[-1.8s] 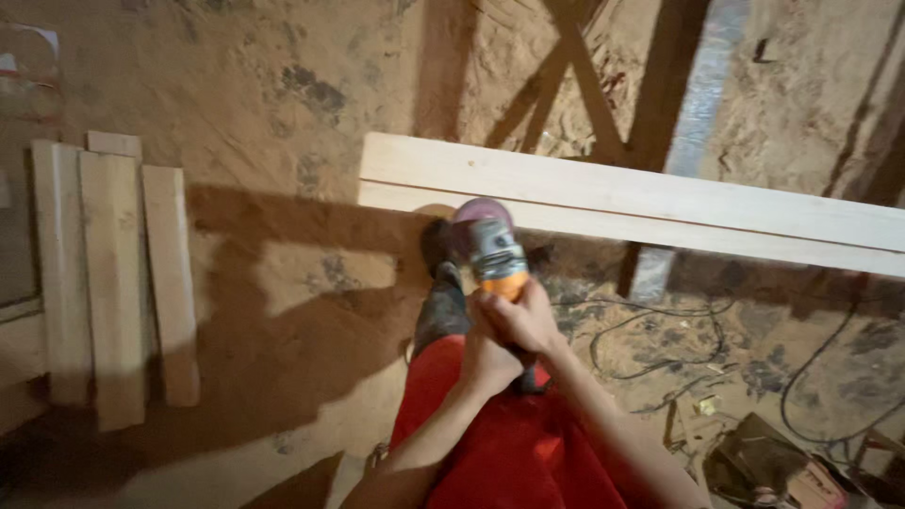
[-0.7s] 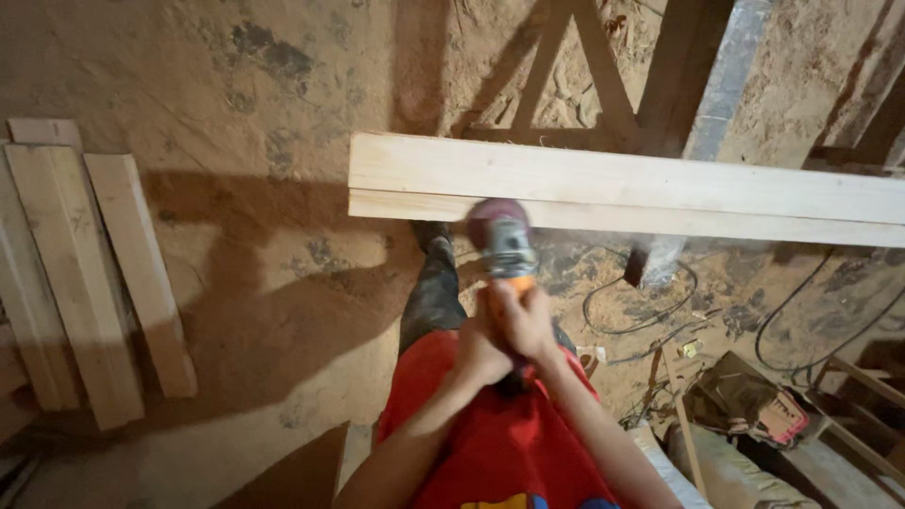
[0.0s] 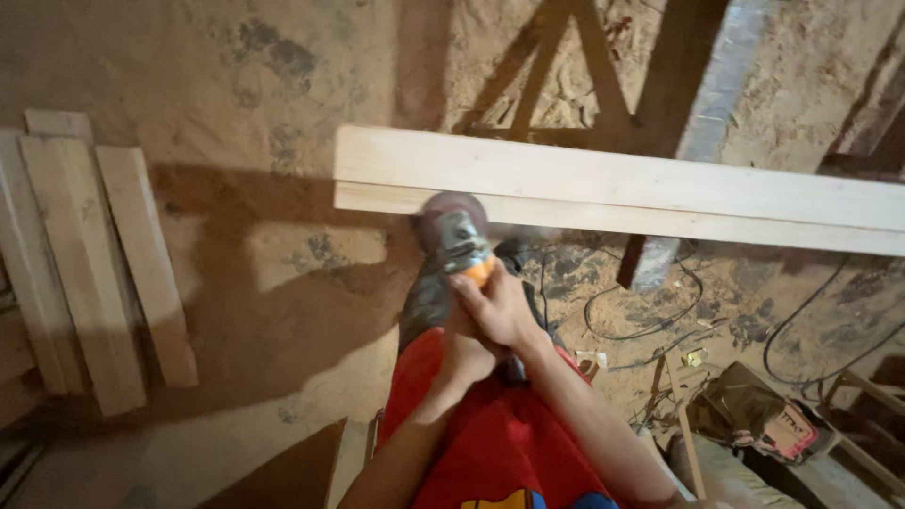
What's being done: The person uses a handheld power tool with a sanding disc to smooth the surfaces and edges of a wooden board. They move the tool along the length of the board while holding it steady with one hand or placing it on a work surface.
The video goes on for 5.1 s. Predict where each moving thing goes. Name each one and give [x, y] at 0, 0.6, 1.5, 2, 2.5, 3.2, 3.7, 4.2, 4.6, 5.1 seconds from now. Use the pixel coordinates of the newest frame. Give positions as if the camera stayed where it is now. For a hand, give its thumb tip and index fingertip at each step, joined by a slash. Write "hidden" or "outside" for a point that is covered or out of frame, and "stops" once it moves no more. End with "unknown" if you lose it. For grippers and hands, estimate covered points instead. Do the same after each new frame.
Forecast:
orange angle grinder with sanding disc: [468, 259] [711, 277] [647, 275] [793, 298] [873, 314] [758, 305] [892, 327] outside outside [903, 324]
left hand: [510, 324]/[485, 284] [719, 355]/[683, 298] [666, 339]/[655, 306] [809, 360]/[787, 319] [892, 380]/[857, 334] [790, 354]/[776, 328] outside/[896, 343] outside outside outside
right hand: [460, 277]/[472, 266] [704, 284]/[688, 301] [663, 293]/[659, 277] [807, 313]/[791, 298] [877, 322]/[850, 331] [772, 327]/[761, 313] outside/[884, 328] outside outside outside/[901, 333]

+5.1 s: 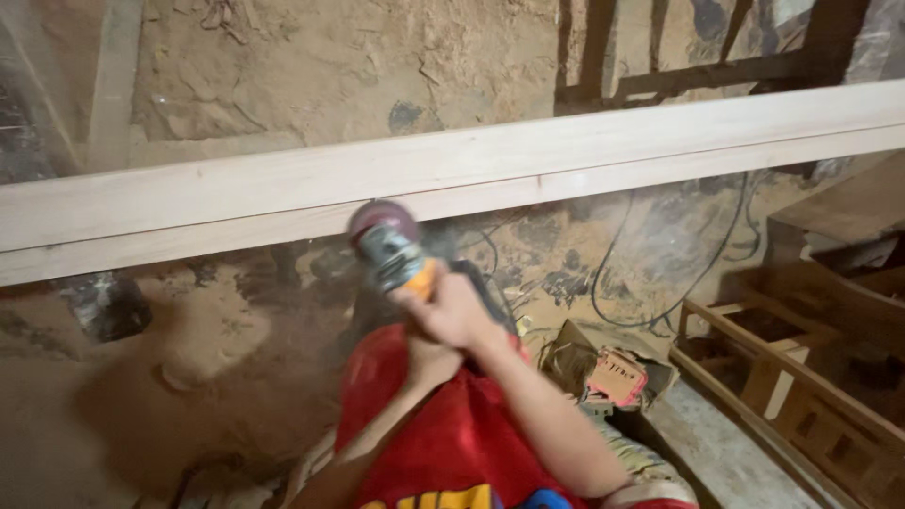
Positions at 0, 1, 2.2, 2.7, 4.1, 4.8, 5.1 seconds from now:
orange angle grinder with sanding disc: [406, 273] [698, 233] [834, 214] [900, 203] outside [860, 301] [846, 312]
long pale wooden board: [467, 171] [467, 171] [467, 171] [467, 171] [467, 171] [611, 123] [623, 95]
left hand: [480, 325]/[454, 295] [712, 307]/[683, 255] [863, 270]/[832, 228] [894, 272]/[864, 219] outside [585, 162]/[629, 107] [594, 123]/[610, 80]
right hand: [406, 293]/[423, 280] [698, 243]/[680, 251] [852, 224]/[826, 218] outside/[871, 213] outside [835, 309]/[837, 291] [823, 321]/[824, 301]

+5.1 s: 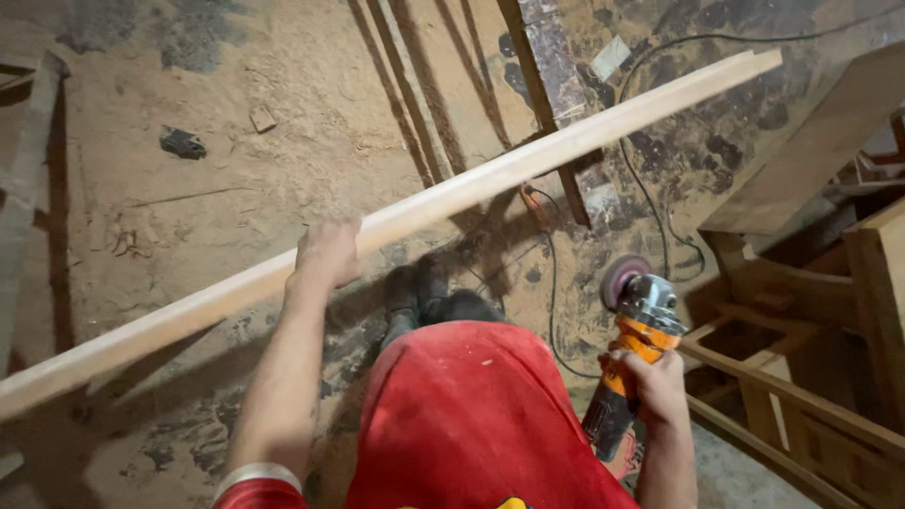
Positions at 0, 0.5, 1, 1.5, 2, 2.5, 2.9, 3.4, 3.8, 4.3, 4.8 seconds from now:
orange angle grinder with sanding disc: [641, 339] [558, 292] [549, 234] [669, 156] [518, 229] [712, 152] [772, 132] [811, 100] [743, 125] [594, 187] [662, 177]
long pale wooden board: [371, 233] [368, 248] [390, 242] [409, 244] [403, 246] [431, 245] [455, 247] [445, 257] [436, 250] [401, 250] [415, 243]
left hand: [352, 264]/[355, 227] [371, 264]/[349, 240] [376, 254]/[363, 232] [376, 251]/[361, 228] [375, 247]/[368, 220] [377, 272]/[366, 230] [375, 283]/[367, 241] [349, 292]/[341, 253] [371, 278]/[362, 236] [359, 268]/[348, 237] [360, 266]/[352, 230]
right hand: [621, 355]/[624, 333] [540, 319]/[549, 303] [534, 259]/[549, 244] [642, 173]/[648, 172] [520, 250]/[539, 226] [692, 172]/[700, 159] [750, 147]/[756, 137] [790, 112]/[793, 111] [726, 138]/[729, 125] [583, 206]/[606, 183] [650, 194]/[666, 172]

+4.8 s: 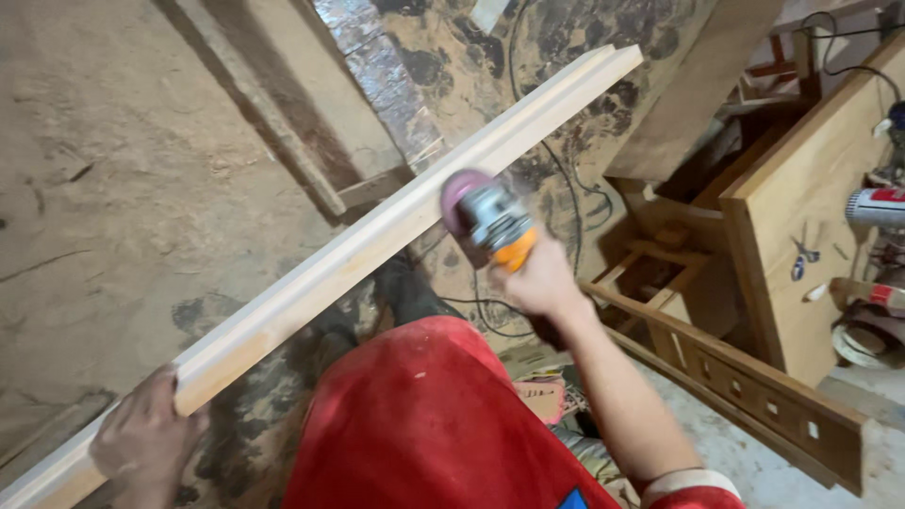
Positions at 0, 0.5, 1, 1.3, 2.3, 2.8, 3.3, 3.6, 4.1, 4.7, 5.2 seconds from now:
orange angle grinder with sanding disc: [506, 243] [649, 111] [632, 117] [648, 124] [410, 296] [258, 448] [377, 363] [468, 268] [355, 351] outside outside
long pale wooden board: [290, 304] [330, 282] [330, 279] [326, 281] [226, 360] [159, 417] [181, 396] [210, 376] [190, 398] [73, 502] outside
left hand: [197, 399]/[169, 370] [214, 396]/[193, 358] [222, 385]/[198, 349] [217, 391]/[192, 359] [201, 429]/[161, 395] outside outside outside outside outside outside
right hand: [494, 267]/[512, 232] [627, 134]/[630, 121] [612, 135]/[617, 122] [628, 142]/[631, 128] [388, 323]/[413, 287] [247, 481]/[279, 425] [362, 395]/[371, 364] [445, 290]/[454, 277] [333, 376]/[348, 352] outside outside

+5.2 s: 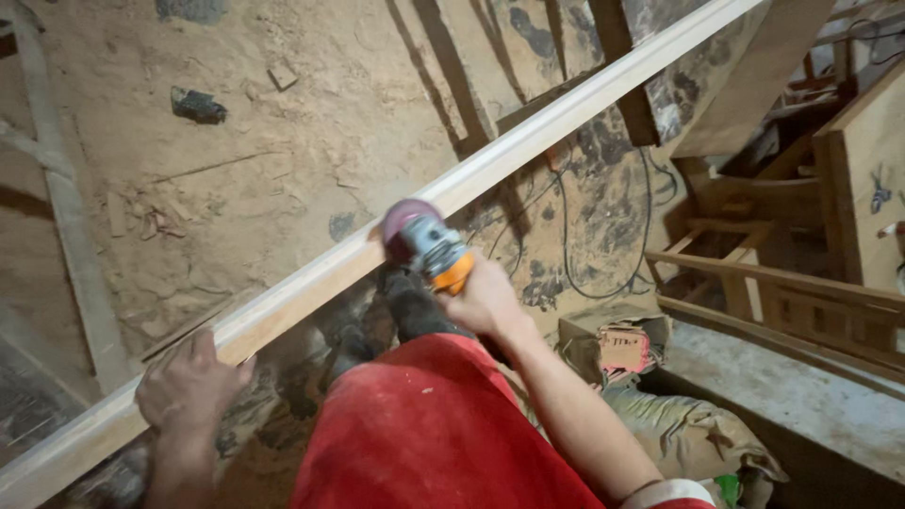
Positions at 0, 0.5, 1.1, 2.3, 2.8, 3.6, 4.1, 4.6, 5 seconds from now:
orange angle grinder with sanding disc: [444, 264] [581, 175] [605, 156] [325, 380] [499, 242] [348, 318] [204, 454] [307, 421] [391, 337]
long pale wooden board: [365, 252] [416, 220] [422, 228] [353, 275] [364, 269] [283, 321] [256, 344] [240, 365] [270, 346]
left hand: [251, 362]/[206, 346] [258, 363]/[216, 336] [253, 387]/[207, 354] [134, 462]/[80, 461] [125, 460]/[72, 462] [125, 455]/[78, 446] outside outside outside
right hand: [445, 290]/[460, 260] [561, 195]/[569, 192] [581, 170]/[585, 166] [331, 410]/[355, 365] [485, 266]/[496, 253] [327, 339]/[348, 311] [182, 488]/[216, 437] [292, 456]/[314, 425] [375, 364]/[389, 357]

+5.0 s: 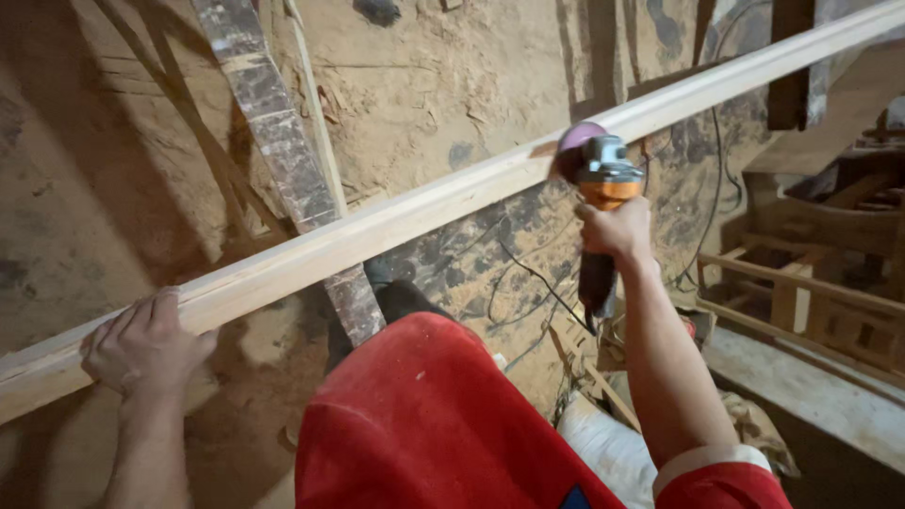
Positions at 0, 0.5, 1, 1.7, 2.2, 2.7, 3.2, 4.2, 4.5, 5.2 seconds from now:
orange angle grinder with sanding disc: [608, 191] [515, 230] [416, 265] [526, 244] [590, 200] [364, 298] [152, 428] [453, 304] [535, 250] [283, 363]
long pale wooden board: [474, 188] [441, 189] stops
left hand: [202, 316]/[172, 302] [184, 303]/[158, 294] [402, 362]/[376, 319] [556, 306]/[554, 285] [595, 278]/[573, 242] [413, 378]/[352, 310] [264, 474]/[196, 428] [480, 397]/[438, 334] [537, 347]/[510, 279] [348, 423]/[293, 373]
right hand: [585, 212]/[592, 212] [495, 246]/[509, 229] [393, 288]/[431, 266] [517, 267]/[536, 244] [568, 217]/[583, 200] [365, 313]/[359, 310] [128, 463]/[152, 438] [451, 311]/[441, 317] [538, 254]/[518, 264] [261, 388]/[269, 371]

